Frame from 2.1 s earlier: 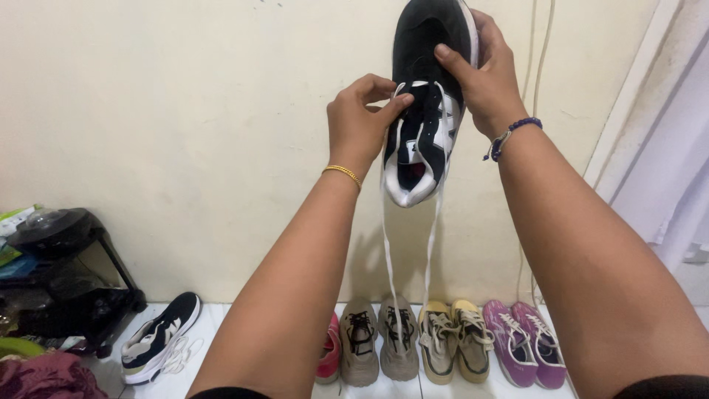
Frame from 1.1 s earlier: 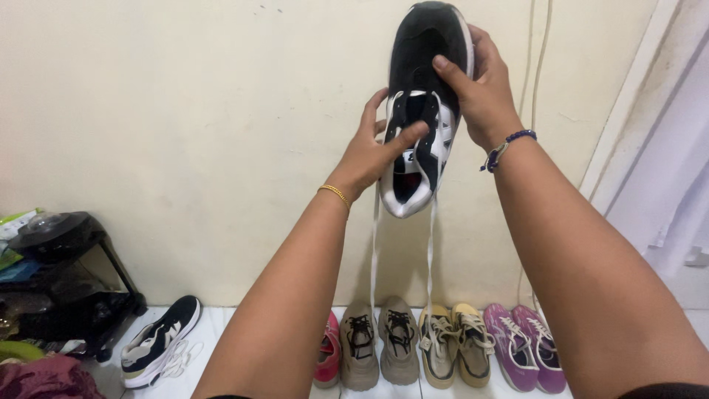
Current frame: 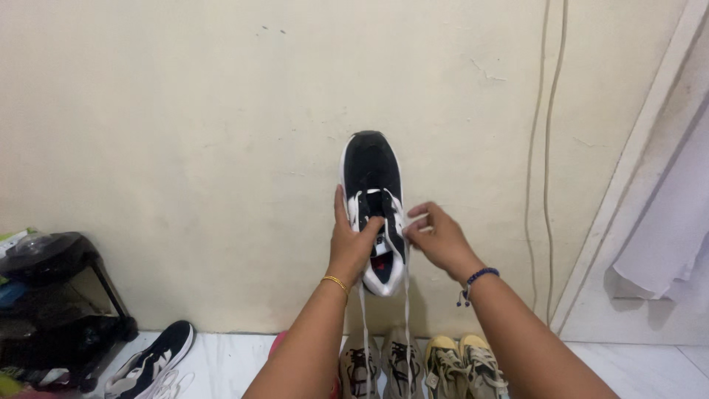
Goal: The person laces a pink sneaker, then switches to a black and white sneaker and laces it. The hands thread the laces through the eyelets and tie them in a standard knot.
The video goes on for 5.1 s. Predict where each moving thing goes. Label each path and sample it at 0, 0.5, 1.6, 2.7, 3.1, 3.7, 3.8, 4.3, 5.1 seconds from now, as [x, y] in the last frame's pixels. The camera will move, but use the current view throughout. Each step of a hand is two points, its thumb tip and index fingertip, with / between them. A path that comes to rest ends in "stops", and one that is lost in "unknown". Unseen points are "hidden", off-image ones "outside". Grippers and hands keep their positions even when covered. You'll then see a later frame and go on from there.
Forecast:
black and white sneaker: [374, 211] [317, 201] [295, 184] [393, 218] [401, 219] [409, 217] [407, 216] [398, 220] [404, 223]
white shoelace: [403, 224] [375, 224] [363, 229] [403, 192] [395, 199] [398, 193] [396, 191] [386, 193] [386, 192]
left hand: [380, 220]/[338, 186] [328, 209]/[279, 187] [306, 191]/[252, 177] [379, 206]/[358, 186] [397, 214]/[366, 186] [391, 204]/[370, 190] [383, 200]/[369, 186] [370, 197]/[362, 173] [389, 218]/[368, 171]
right hand: [409, 231]/[412, 219] [410, 249]/[404, 263] [389, 264]/[375, 272] [413, 193]/[408, 189] [401, 212]/[401, 206] [403, 205]/[404, 198] [403, 205]/[403, 198] [394, 208]/[393, 200] [394, 205]/[394, 195]

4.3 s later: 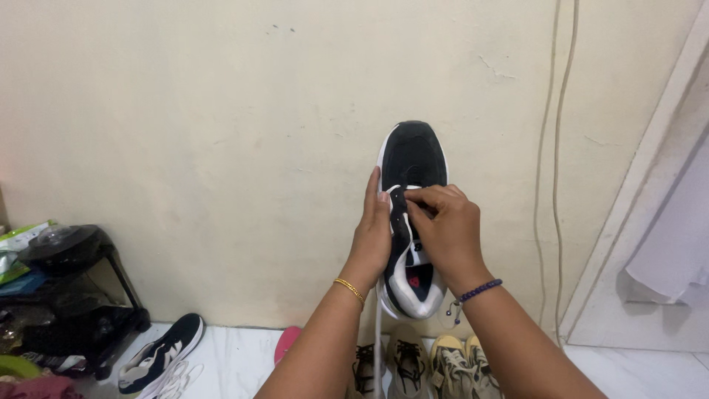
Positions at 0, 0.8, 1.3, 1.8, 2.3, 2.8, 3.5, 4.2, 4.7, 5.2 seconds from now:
black and white sneaker: [412, 217] [418, 220] [421, 225] [421, 224] [419, 221] [419, 222] [416, 222] [426, 223] [429, 228] [417, 210]
left hand: [384, 193]/[376, 168] [403, 215]/[382, 166] [382, 200]/[387, 171] [381, 201]/[386, 170] [400, 213]/[384, 165] [385, 201]/[386, 167] [399, 215]/[380, 166] [376, 201]/[387, 195] [381, 203]/[391, 195] [395, 196]/[388, 187]

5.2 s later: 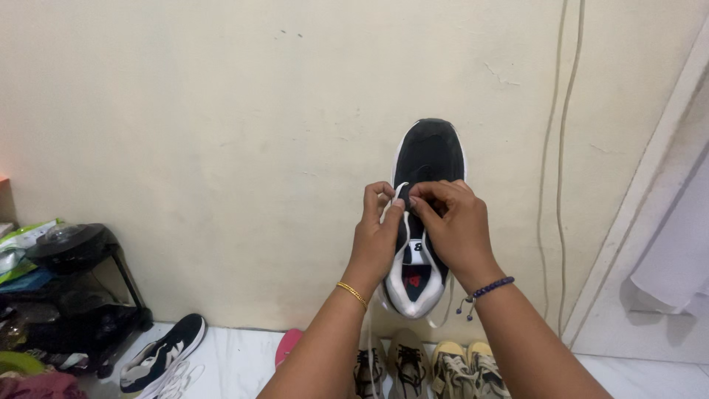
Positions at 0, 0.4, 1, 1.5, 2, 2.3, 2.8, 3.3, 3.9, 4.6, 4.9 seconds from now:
black and white sneaker: [422, 216] [425, 216] [416, 220] [364, 213] [356, 232] [400, 227] [410, 213] [412, 224] [424, 215] [417, 220] [415, 238]
white shoelace: [401, 188] [409, 188] [400, 198] [347, 232] [345, 257] [380, 231] [386, 213] [390, 207] [397, 206] [401, 212] [393, 223]
left hand: [400, 201]/[393, 192] [413, 204]/[397, 188] [420, 233]/[380, 175] [370, 224]/[336, 197] [364, 242]/[332, 224] [400, 233]/[368, 195] [408, 218]/[375, 187] [386, 202]/[386, 197] [387, 209]/[385, 201] [401, 216]/[395, 215] [387, 223]/[384, 226]
right hand: [414, 200]/[415, 194] [424, 198]/[424, 189] [407, 202]/[408, 192] [330, 283]/[317, 288] [342, 291]/[320, 275] [409, 216]/[406, 203] [414, 219]/[443, 156] [417, 218]/[443, 167] [434, 205]/[457, 174] [443, 201]/[440, 194] [436, 210]/[436, 207]

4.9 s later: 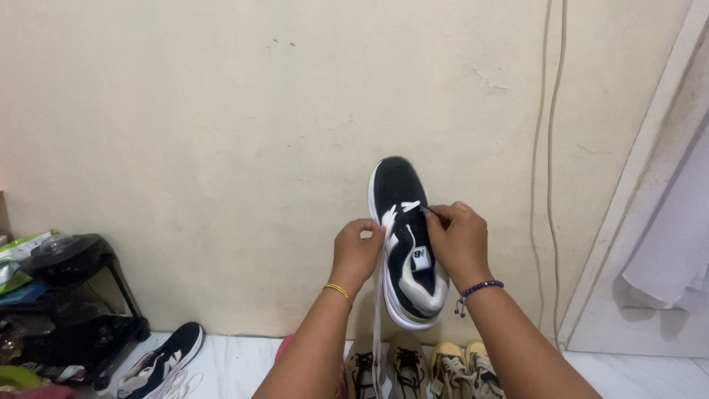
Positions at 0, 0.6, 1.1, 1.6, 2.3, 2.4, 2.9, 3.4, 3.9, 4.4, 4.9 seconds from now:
black and white sneaker: [408, 242] [432, 261] [420, 271] [398, 298] [395, 301] [395, 299] [395, 293] [404, 266] [460, 265] [447, 282] [398, 293]
white shoelace: [387, 227] [308, 214] [346, 267] [383, 238] [382, 252] [379, 252] [392, 245] [370, 261] [314, 220] [326, 241] [393, 241]
left hand: [381, 227]/[378, 230] [173, 200]/[177, 195] [307, 195]/[305, 173] [389, 242]/[369, 207] [373, 244]/[370, 235] [373, 245]/[365, 234] [387, 246]/[384, 242] [373, 267]/[369, 258] [161, 208]/[180, 213] [161, 161]/[181, 168] [397, 241]/[395, 237]
right hand: [428, 213]/[427, 211] [452, 229]/[454, 229] [437, 238]/[439, 237] [406, 253]/[407, 251] [402, 257]/[402, 256] [403, 256]/[403, 255] [404, 251]/[407, 250] [423, 230]/[424, 226] [479, 234]/[483, 231] [461, 249]/[466, 248] [412, 250]/[412, 248]

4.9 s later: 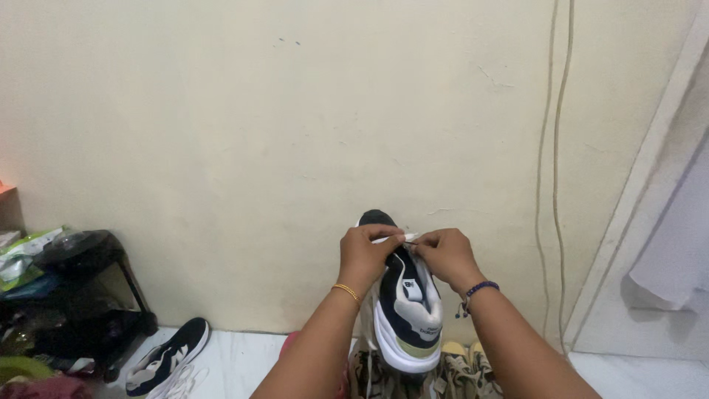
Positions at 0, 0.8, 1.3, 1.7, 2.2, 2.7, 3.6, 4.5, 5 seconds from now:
black and white sneaker: [401, 290] [395, 288] [394, 284] [394, 286] [396, 283] [400, 282] [400, 274] [397, 263] [396, 247]
white shoelace: [397, 238] [392, 241] [394, 237] [395, 240] [395, 233] [397, 232] [402, 223] [395, 217] [396, 212]
left hand: [400, 238]/[398, 234] [392, 250]/[387, 245] [381, 245]/[387, 244] [385, 249]/[384, 249] [392, 236]/[390, 238] [395, 235]/[391, 238] [400, 224]/[398, 220] [397, 223]/[392, 225] [396, 215]/[395, 211]
right hand: [415, 248]/[415, 245] [404, 245]/[405, 245] [408, 244]/[404, 241] [405, 246]/[399, 244] [409, 243]/[404, 239] [409, 241]/[407, 237] [418, 233]/[410, 234] [410, 225]/[409, 218] [408, 221]/[409, 214]

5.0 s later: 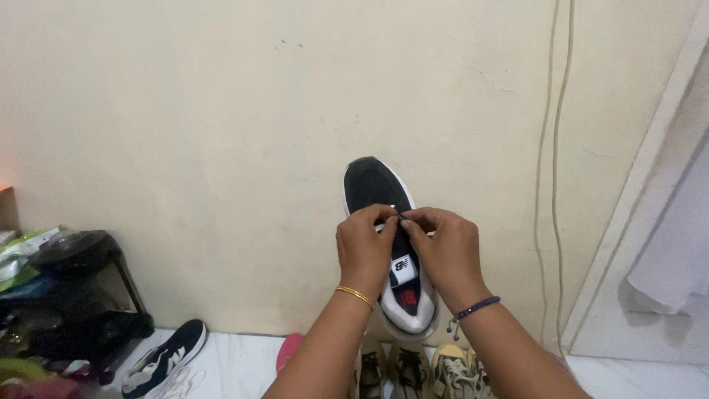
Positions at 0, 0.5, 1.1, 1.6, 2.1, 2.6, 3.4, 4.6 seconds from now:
black and white sneaker: [393, 248] [394, 244] [392, 248] [374, 271] [375, 261] [406, 229] [325, 278] [419, 268]
white shoelace: [393, 213] [396, 218] [388, 220] [432, 223] [379, 237] [403, 214] [468, 237] [384, 239]
left hand: [392, 216]/[392, 212] [393, 212]/[371, 199] [391, 221]/[361, 201] [369, 237]/[340, 211] [370, 230]/[342, 208] [405, 243]/[355, 178] [323, 269]/[286, 246] [387, 241]/[384, 241]
right hand: [405, 222]/[405, 215] [407, 224]/[408, 218] [401, 226]/[399, 218] [517, 162]/[511, 161] [369, 286]/[399, 224] [429, 233]/[432, 208] [705, 171]/[699, 148] [399, 243]/[401, 238]

